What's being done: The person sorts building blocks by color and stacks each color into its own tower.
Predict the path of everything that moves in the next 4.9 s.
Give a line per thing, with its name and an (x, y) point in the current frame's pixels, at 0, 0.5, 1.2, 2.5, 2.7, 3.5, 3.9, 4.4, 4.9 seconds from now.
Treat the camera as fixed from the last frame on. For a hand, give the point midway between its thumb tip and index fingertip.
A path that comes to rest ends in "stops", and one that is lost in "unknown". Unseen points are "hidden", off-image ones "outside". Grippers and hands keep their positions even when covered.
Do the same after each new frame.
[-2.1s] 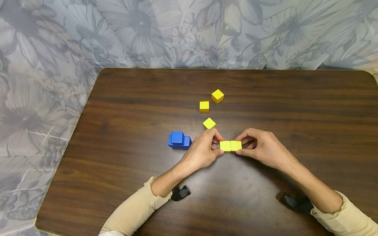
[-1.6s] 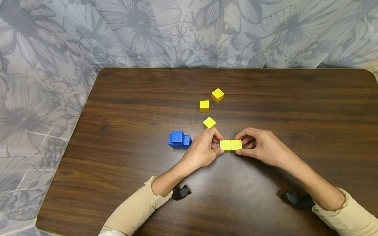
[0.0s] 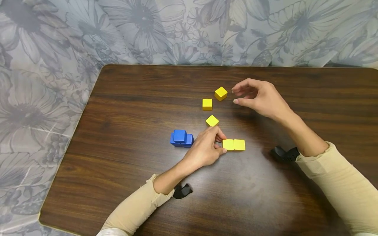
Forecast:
yellow cube block: (221, 94) (221, 94) (221, 94) (224, 95) (225, 96) (232, 110) (233, 121) (234, 133) (232, 139)
right hand: (239, 95) (234, 90) (228, 91) (231, 93) (233, 95) (241, 111) (242, 122) (243, 134) (240, 141)

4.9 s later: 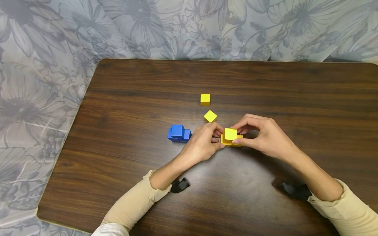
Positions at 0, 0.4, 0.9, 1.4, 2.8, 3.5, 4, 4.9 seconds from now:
right hand: (238, 137) (237, 140) (237, 141) (237, 141) (234, 114) (221, 111) (217, 113) (219, 115)

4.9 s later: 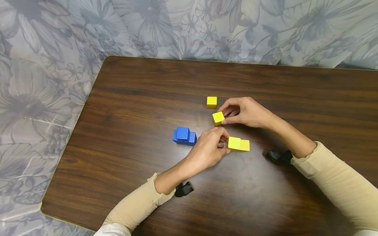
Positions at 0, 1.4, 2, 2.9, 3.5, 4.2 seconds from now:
yellow cube block: (219, 119) (245, 129) (250, 137) (247, 144) stops
right hand: (226, 118) (255, 130) (260, 139) (256, 147) (255, 148) (256, 140)

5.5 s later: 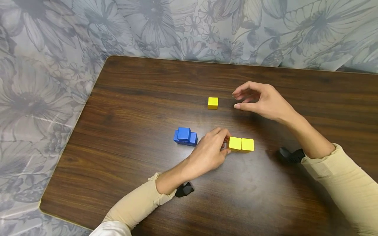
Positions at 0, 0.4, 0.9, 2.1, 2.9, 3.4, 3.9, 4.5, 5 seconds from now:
yellow cube block: (213, 103) (213, 103) (213, 103) (214, 102) (218, 99) (227, 104) (238, 110) (246, 123) (245, 135)
right hand: (241, 100) (229, 97) (222, 99) (220, 101) (225, 98) (235, 102) (247, 110) (256, 125) (256, 137)

